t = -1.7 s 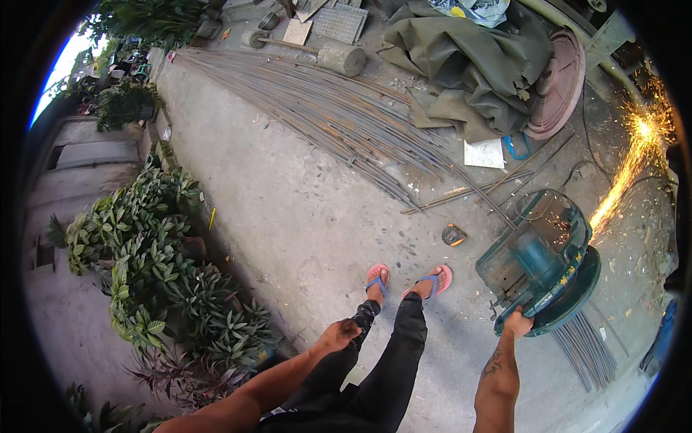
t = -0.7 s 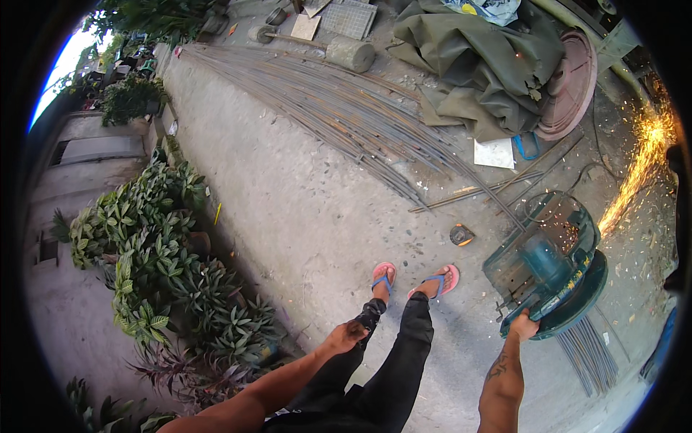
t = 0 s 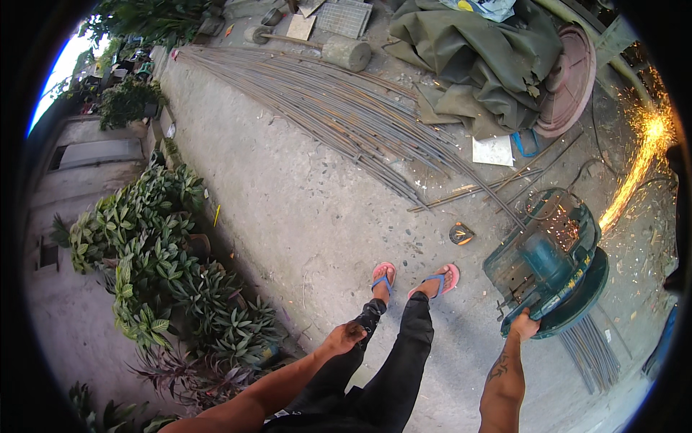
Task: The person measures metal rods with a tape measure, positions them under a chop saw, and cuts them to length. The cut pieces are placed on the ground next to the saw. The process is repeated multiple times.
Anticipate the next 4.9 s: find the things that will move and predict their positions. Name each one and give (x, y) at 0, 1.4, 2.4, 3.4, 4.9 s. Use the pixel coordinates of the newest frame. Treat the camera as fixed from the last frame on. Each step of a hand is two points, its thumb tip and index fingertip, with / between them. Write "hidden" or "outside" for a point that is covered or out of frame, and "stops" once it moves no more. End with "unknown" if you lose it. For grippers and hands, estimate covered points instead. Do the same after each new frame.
teal chop saw: (557, 276) (604, 265) (600, 272) stops
small bunch of long steel rods: (495, 198) (495, 198) (511, 206) (517, 200) (515, 198)
metal vise crank handle: hidden (515, 317) (501, 309) stops
left hand: (365, 335)/(362, 334) (380, 301)/(378, 302) (479, 184)/(481, 174) (479, 175)/(476, 167) (473, 174)/(473, 162)
right hand: (529, 309)/(533, 314) (616, 286)/(627, 285) (504, 315)/(493, 315) (501, 309)/(499, 311) (492, 295)/(489, 295)

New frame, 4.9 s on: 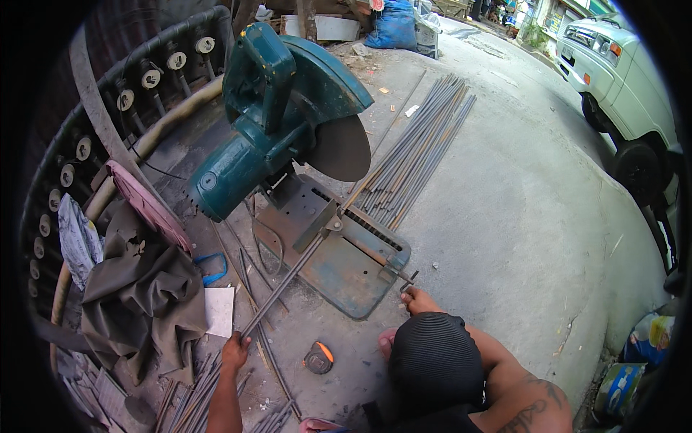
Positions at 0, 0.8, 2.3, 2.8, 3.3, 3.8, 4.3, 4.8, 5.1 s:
small bunch of long steel rods: (283, 285) (294, 271) (286, 276) (256, 308) (244, 324) (278, 285) (292, 265) (244, 323) (258, 303)
left hand: (249, 339)/(239, 337) (245, 347)/(233, 344) (272, 307)/(263, 311) (268, 327)/(253, 321) (240, 354)/(232, 353) (255, 336)/(248, 337) (296, 283)/(288, 286) (273, 330)/(260, 325) (267, 333)/(258, 332)
right hand: (401, 294)/(405, 297) (359, 186)/(354, 196) (413, 321)/(412, 312) (431, 293)/(423, 266) (355, 381)/(345, 359) (361, 389)/(338, 357) (359, 373)/(342, 347) (343, 384)/(335, 358) (356, 386)/(340, 357)

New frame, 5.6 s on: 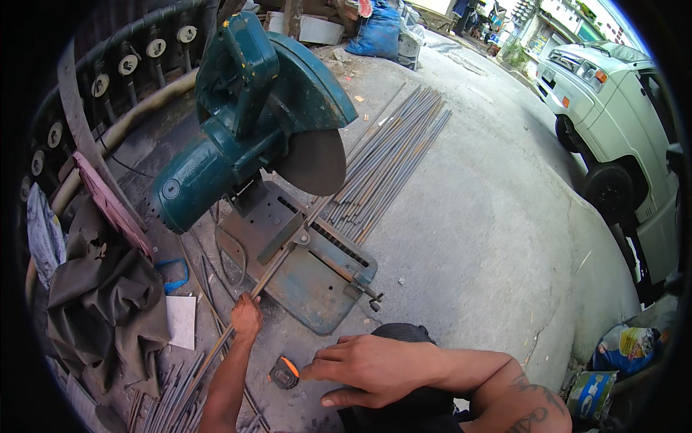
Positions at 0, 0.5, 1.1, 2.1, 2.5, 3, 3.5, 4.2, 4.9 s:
small bunch of long steel rods: (267, 277) (257, 292) (264, 281) (255, 290) (263, 279) (248, 300) stops
orange and black tape measure: (284, 372) (284, 372) (284, 372) (284, 372) (284, 372) (287, 368) (306, 366) (276, 396) (239, 388)
left hand: (256, 301)/(248, 302) (228, 346)/(216, 343) (247, 308)/(237, 313) (227, 336)/(219, 340) (248, 308)/(239, 313) (300, 371)/(275, 352) (309, 363)/(304, 343) (291, 382)/(294, 382) (261, 372)/(259, 378)
right hand: (330, 404)/(310, 375) (329, 409)/(313, 382) (326, 397)/(306, 371) (324, 404)/(314, 378) (317, 394)/(302, 367) (322, 413)/(302, 384) (321, 329)/(326, 327) (426, 212)/(428, 207) (479, 180)/(468, 183)

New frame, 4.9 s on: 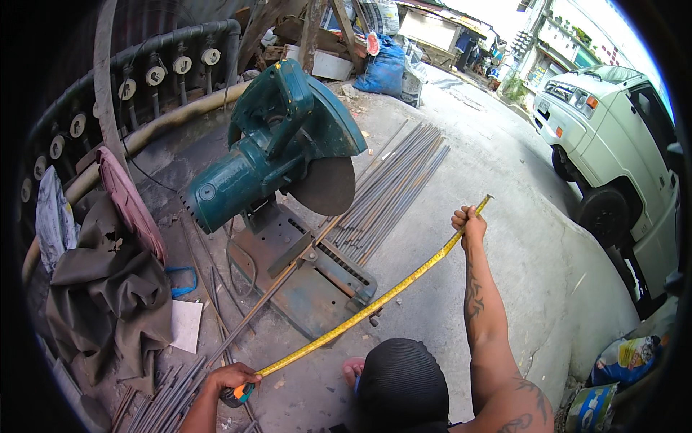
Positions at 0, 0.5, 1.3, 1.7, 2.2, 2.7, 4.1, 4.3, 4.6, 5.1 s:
orange and black tape measure: (238, 392) (283, 380) (272, 363) (273, 339) (258, 335) (259, 328) (245, 326) stops
left hand: (261, 379)/(258, 385) (304, 356)/(301, 369) (277, 334)/(276, 347) (279, 313)/(277, 325) (268, 307)/(264, 318) (269, 301)/(264, 310) (261, 298)/(257, 307) stops
right hand: (471, 207)/(461, 211) (375, 270)/(361, 279) (357, 254)/(355, 255) (352, 387)/(338, 359) (328, 405)/(318, 378) (325, 402)/(312, 375) stops

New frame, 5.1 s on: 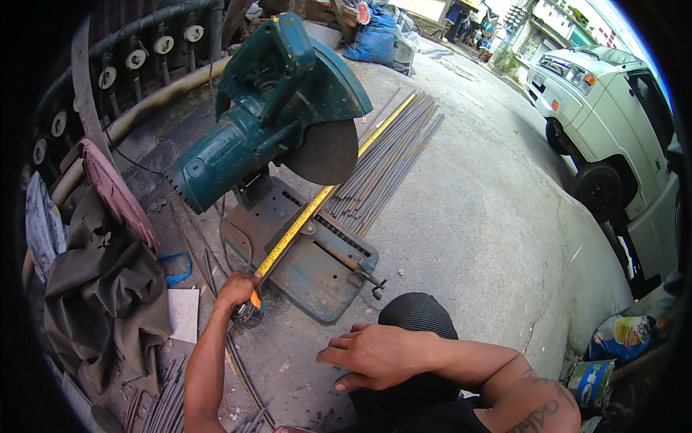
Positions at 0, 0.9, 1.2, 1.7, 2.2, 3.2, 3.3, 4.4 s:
small bunch of long steel rods: (271, 270) (271, 270) (271, 270) (271, 270) (271, 270) (265, 282) (265, 282) (260, 286)
orange and black tape measure: (248, 311) (246, 309) (240, 303) (251, 312) (251, 320) (243, 336) (242, 337) (237, 341)
left hand: (258, 275)/(255, 286) (258, 276)/(253, 284) (252, 271)/(244, 281) (259, 281)/(248, 288) (258, 284)/(247, 294) (252, 294)/(245, 306) (251, 296)/(244, 308) (247, 301)/(240, 313)
right hand: (340, 387)/(323, 356) (340, 386)/(324, 357) (344, 387)/(326, 356) (346, 389)/(327, 358) (363, 198)/(356, 204) (336, 189)/(329, 191) (335, 190)/(328, 192) (331, 192)/(323, 197)

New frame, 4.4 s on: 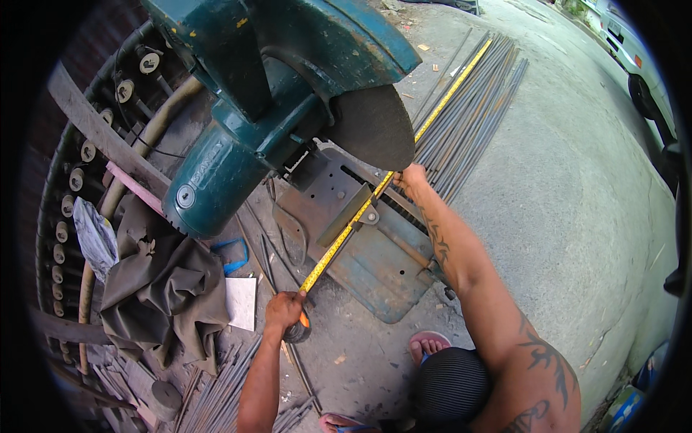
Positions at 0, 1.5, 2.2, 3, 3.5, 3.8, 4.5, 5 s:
small bunch of long steel rods: (328, 263) (340, 252) (340, 252) (334, 252) stops
orange and black tape measure: (296, 327) (322, 330) (361, 377) (339, 367) stops
metal vise crank handle: (450, 291) (450, 291) (450, 291) (454, 283) (452, 283) (461, 275) (453, 283) (459, 283)
left hand: (304, 293)/(298, 303) (334, 296)/(327, 305) (364, 354)/(363, 355) (304, 306)/(292, 300) stops
right hand: (402, 160)/(394, 165) (451, 122)/(437, 122) (378, 330)/(377, 330) (447, 301)/(453, 287) (438, 301)/(443, 304) (465, 272)/(468, 263) (442, 294)/(449, 289) (461, 296)/(468, 287)

